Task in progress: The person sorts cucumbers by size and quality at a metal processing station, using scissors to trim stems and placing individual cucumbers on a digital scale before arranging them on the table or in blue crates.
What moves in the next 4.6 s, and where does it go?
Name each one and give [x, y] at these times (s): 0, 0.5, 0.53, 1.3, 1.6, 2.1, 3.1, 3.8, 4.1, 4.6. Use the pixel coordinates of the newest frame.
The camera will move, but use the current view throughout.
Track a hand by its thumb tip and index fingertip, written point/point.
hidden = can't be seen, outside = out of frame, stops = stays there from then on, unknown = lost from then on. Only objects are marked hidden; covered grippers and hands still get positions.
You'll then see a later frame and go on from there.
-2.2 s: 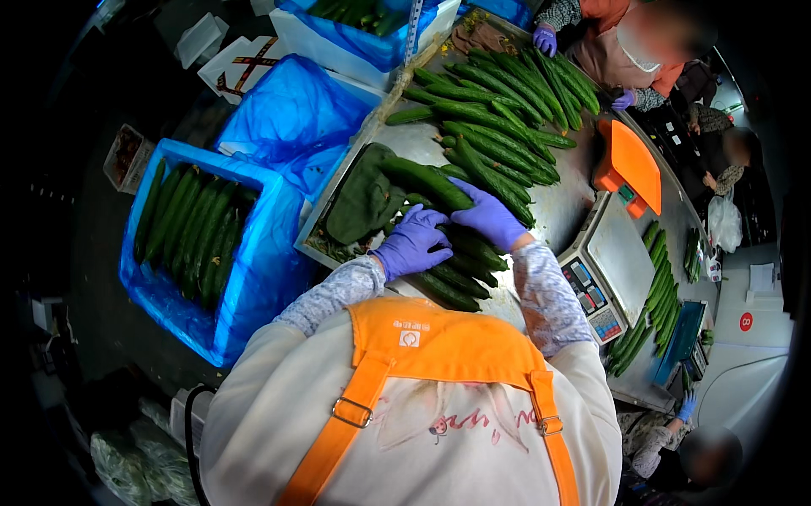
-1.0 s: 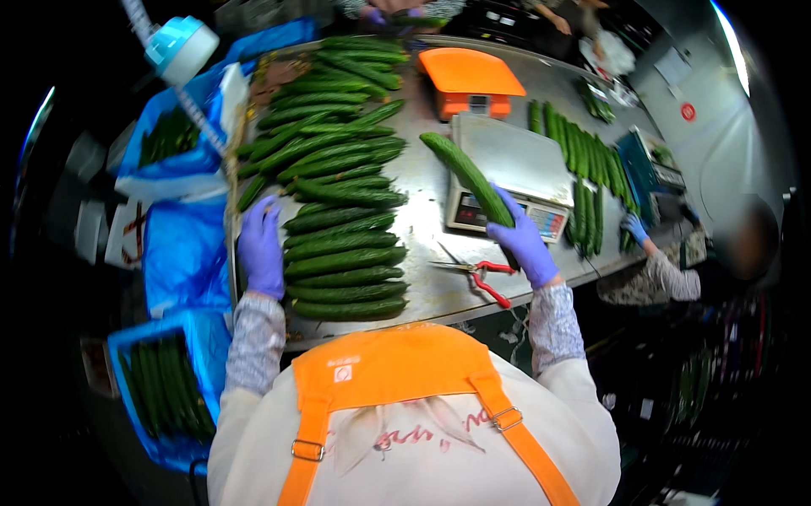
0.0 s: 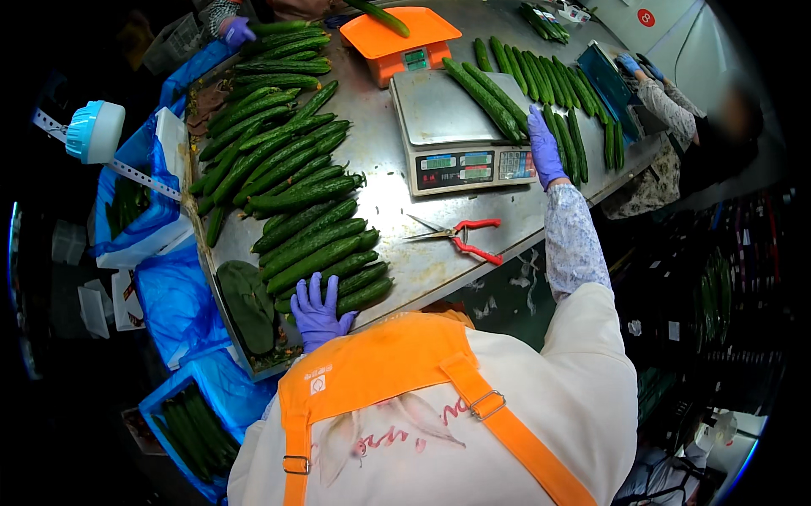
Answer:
pair of green cucumbers: [487, 99] [487, 99] [487, 99] [487, 99] [487, 99] [472, 90] [596, 154] [574, 133] hidden hidden
left hand: [352, 316]/[332, 277] [354, 315]/[333, 278] [354, 315]/[333, 278] [348, 320]/[328, 284] [347, 318]/[322, 287] [350, 316]/[323, 286] [329, 318]/[306, 286] [346, 323]/[322, 295] [354, 313]/[328, 283] [363, 304]/[337, 275]
right hand: [530, 118]/[530, 107] [520, 117]/[527, 112] [524, 120]/[530, 114] [540, 119]/[539, 112] [505, 104]/[521, 86] [473, 109]/[471, 83] [588, 164]/[599, 149] [575, 137]/[586, 134] [496, 127]/[500, 101] [320, 206]/[310, 187]

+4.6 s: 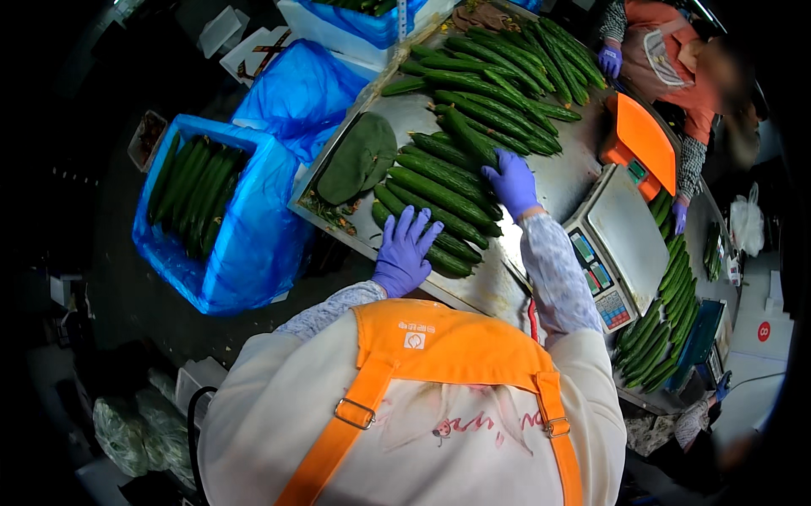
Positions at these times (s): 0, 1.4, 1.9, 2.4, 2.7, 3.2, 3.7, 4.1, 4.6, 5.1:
pair of green cucumbers: [473, 142] [479, 128] [472, 130] [470, 158] [467, 167] [462, 179] [496, 174] [499, 203] [527, 225] [643, 234]
left hand: [426, 260]/[438, 222] [424, 233]/[426, 204] [426, 233]/[427, 204] [427, 232]/[427, 203] [428, 231]/[428, 203] [449, 255]/[456, 222] [451, 174]/[452, 155] [426, 108]/[446, 128] [503, 152]/[498, 162] [413, 269]/[430, 224]
right hand: [483, 170]/[492, 152] [500, 159]/[499, 135] [492, 147]/[499, 116] [473, 182]/[488, 164] [463, 181]/[490, 171] [451, 188]/[472, 171] [512, 176]/[489, 182] [499, 243]/[500, 206] [530, 253]/[531, 208] [618, 241]/[646, 239]

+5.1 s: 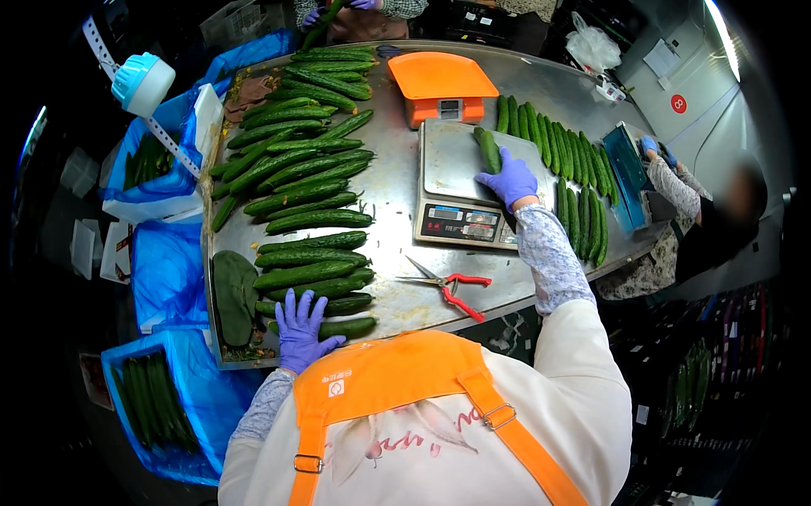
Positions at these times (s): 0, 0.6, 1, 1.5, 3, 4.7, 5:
pair of green cucumbers: [489, 154] [500, 173] [500, 173] [500, 173] [407, 222] [355, 264] [360, 272]
red-handled scissors: [444, 282] [444, 282] [444, 282] [444, 282] [444, 282] [465, 271] [462, 278]
left hand: [340, 340]/[321, 299] [346, 312]/[318, 274] [345, 311]/[316, 273] [345, 310]/[317, 273] [394, 217]/[418, 206] [321, 239]/[335, 224] [340, 250]/[339, 225]
right hand: [479, 176]/[503, 151] [522, 156]/[518, 150] [559, 183]/[558, 171] [546, 190]/[558, 183] [437, 282]/[423, 222] [465, 292]/[477, 261] [452, 279]/[465, 245]

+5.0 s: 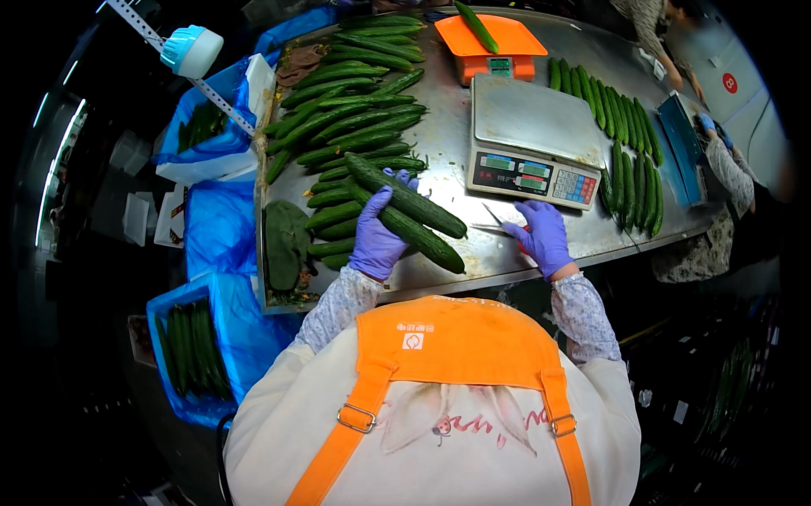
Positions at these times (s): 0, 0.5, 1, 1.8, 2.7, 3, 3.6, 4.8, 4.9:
pair of green cucumbers: [408, 215] [418, 206] [453, 198] [443, 229] [428, 245] [423, 244] [422, 244] [317, 221] [319, 217]
left hand: [388, 192]/[389, 170] [423, 196]/[419, 171] [457, 181]/[450, 154] [414, 173]/[427, 176] [408, 211]/[409, 199] [407, 228]/[400, 186] [368, 200]/[386, 189] [275, 228]/[284, 223] [265, 227]/[275, 220]
right hand: [504, 232]/[517, 199] [429, 252]/[443, 183] [464, 255]/[467, 188] [474, 275]/[460, 208] [465, 279]/[446, 219] [468, 259]/[446, 209] [459, 279]/[439, 218] [334, 241]/[331, 205] [338, 238]/[333, 203]

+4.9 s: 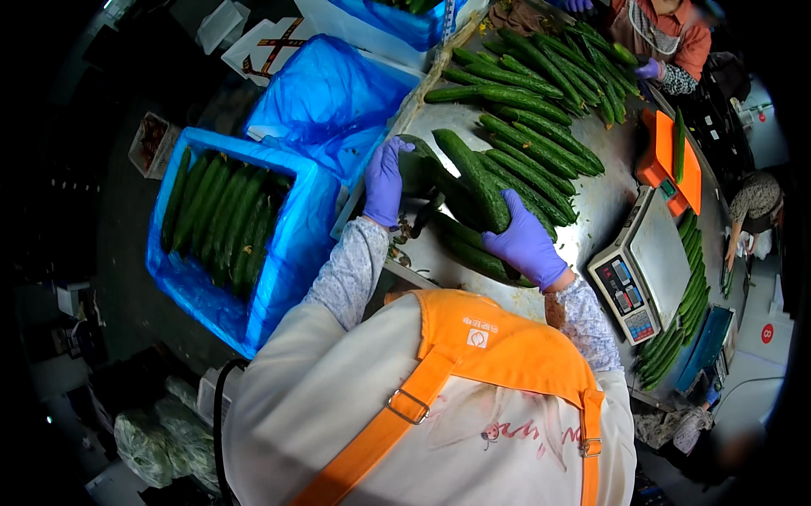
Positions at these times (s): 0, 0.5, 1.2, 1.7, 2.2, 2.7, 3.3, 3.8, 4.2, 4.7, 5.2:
pair of green cucumbers: [466, 190] [458, 195] [467, 200] [467, 211] [483, 214] [508, 240] [543, 281] [589, 312] [672, 371] [663, 367] hidden
dark green cloth: [417, 171] [421, 179] [410, 187] [415, 179] [416, 180] [405, 188] stops
left hand: [395, 148]/[409, 148] [417, 158]/[422, 154] [392, 147]/[413, 141] [388, 140]/[405, 154] [394, 145]/[397, 142] [505, 210]/[494, 190] [541, 234]/[548, 225] [587, 257]/[583, 254] [544, 240]/[538, 238] [484, 224]/[477, 226] [512, 246]/[510, 244]
right hand: [484, 236]/[496, 195] [482, 241]/[491, 201] [477, 234]/[479, 202] [480, 240]/[474, 210] [492, 261]/[500, 221] [514, 283]/[504, 243] [554, 300]/[519, 276] [596, 346]/[582, 311] [652, 383]/[671, 381] [653, 372]/[670, 368] [679, 351]/[685, 345]

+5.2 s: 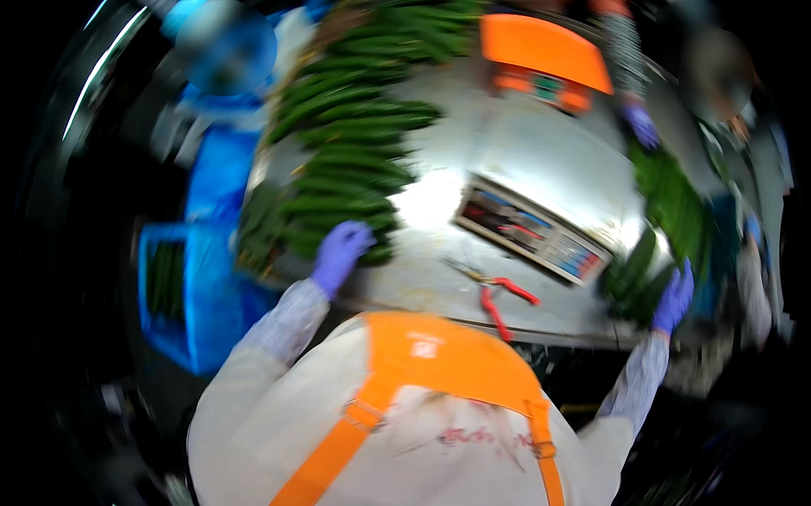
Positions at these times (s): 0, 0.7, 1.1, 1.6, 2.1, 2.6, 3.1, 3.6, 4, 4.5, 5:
pair of green cucumbers: hidden [333, 213] [339, 209] [341, 205] [562, 145] [562, 169] [562, 169] [564, 169] [564, 172] [553, 171] [528, 244]
left hand: [361, 234]/[365, 233] [294, 257]/[295, 255] [311, 254]/[306, 250] [315, 253]/[306, 249] [370, 274]/[359, 221] [370, 262]/[352, 206] stops
right hand: [674, 265]/[681, 255] [342, 226]/[357, 173] [346, 222]/[369, 186] [353, 223]/[371, 178] [544, 160]/[583, 164] [602, 164]/[602, 162] [599, 168]/[601, 169] [571, 161]/[591, 160] [594, 173]/[609, 170] [545, 170]/[559, 152] [562, 282]/[498, 232]

